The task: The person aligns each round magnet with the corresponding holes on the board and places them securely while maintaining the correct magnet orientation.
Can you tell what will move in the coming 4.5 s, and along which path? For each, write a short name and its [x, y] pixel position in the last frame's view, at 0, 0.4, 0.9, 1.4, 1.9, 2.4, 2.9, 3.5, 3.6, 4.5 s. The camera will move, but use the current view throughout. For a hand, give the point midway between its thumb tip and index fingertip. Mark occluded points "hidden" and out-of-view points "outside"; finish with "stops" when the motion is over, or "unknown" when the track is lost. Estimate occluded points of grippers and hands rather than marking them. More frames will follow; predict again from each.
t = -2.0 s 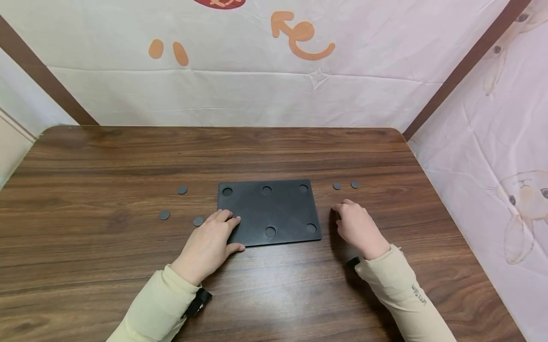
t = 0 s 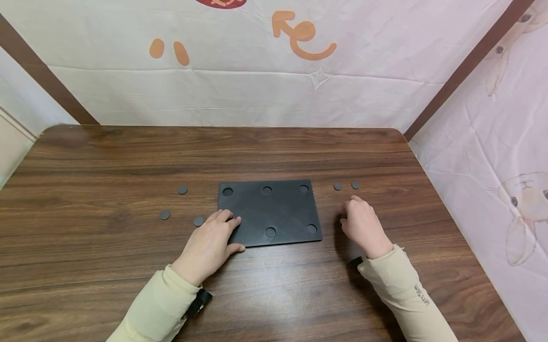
round gray magnet: hidden hidden hidden hidden [322, 211] [312, 213] [303, 216] [292, 219] [291, 219] [278, 225]
right hand: [333, 220] [335, 221] [332, 220] [320, 215] [311, 215] [301, 216] [291, 219] [281, 221] [280, 221] [268, 226]

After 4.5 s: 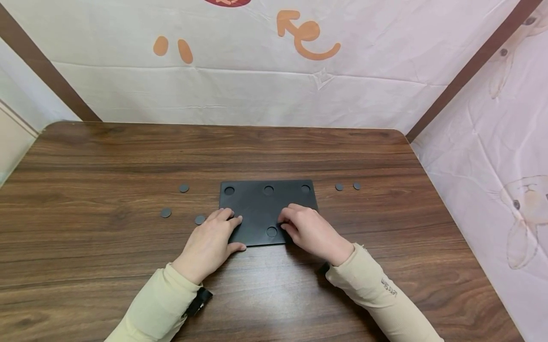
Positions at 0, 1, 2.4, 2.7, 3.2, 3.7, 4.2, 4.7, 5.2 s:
round gray magnet: [280, 224] [271, 231] hidden hidden hidden [272, 232] stops
right hand: [269, 226] [260, 232] [260, 230] [261, 230] [260, 231] [261, 231] [268, 226] [275, 224] [284, 222]

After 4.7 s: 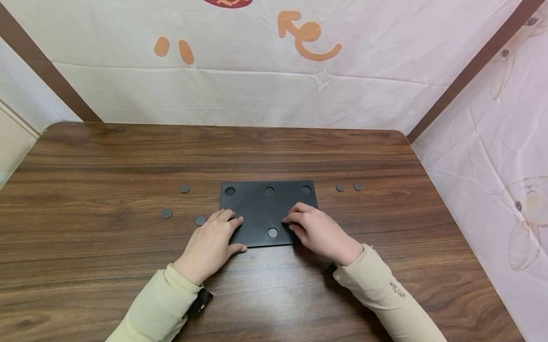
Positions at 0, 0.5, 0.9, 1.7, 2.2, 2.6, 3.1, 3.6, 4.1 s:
right hand: [276, 225] [285, 223] [290, 221] [296, 215] [300, 212] [304, 207] [309, 204] [314, 197] [320, 192]

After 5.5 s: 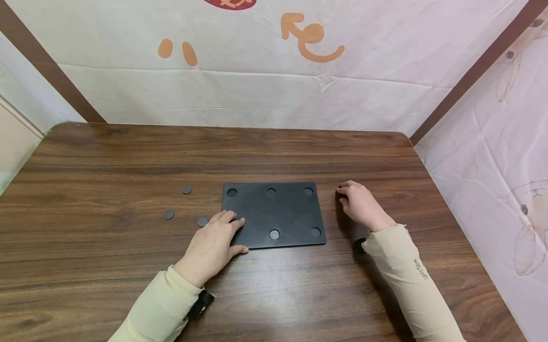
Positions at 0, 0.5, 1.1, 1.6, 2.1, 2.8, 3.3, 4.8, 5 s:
round gray magnet: hidden hidden hidden hidden [336, 201] [331, 205] [325, 209] [315, 224] [315, 226]
right hand: [328, 194] [330, 197] [331, 198] [329, 200] [328, 201] [320, 206] [313, 209] [305, 224] [305, 225]

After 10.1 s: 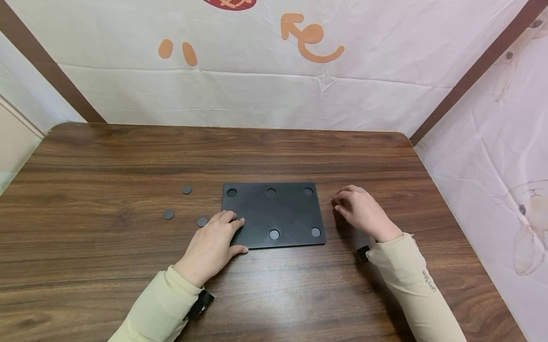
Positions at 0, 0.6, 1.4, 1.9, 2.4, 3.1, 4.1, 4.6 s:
round gray magnet: hidden hidden hidden hidden hidden [360, 195] [354, 196] [347, 193]
right hand: [324, 203] [331, 198] [338, 193] [345, 193] [348, 194] [348, 197] [344, 196] [337, 193]

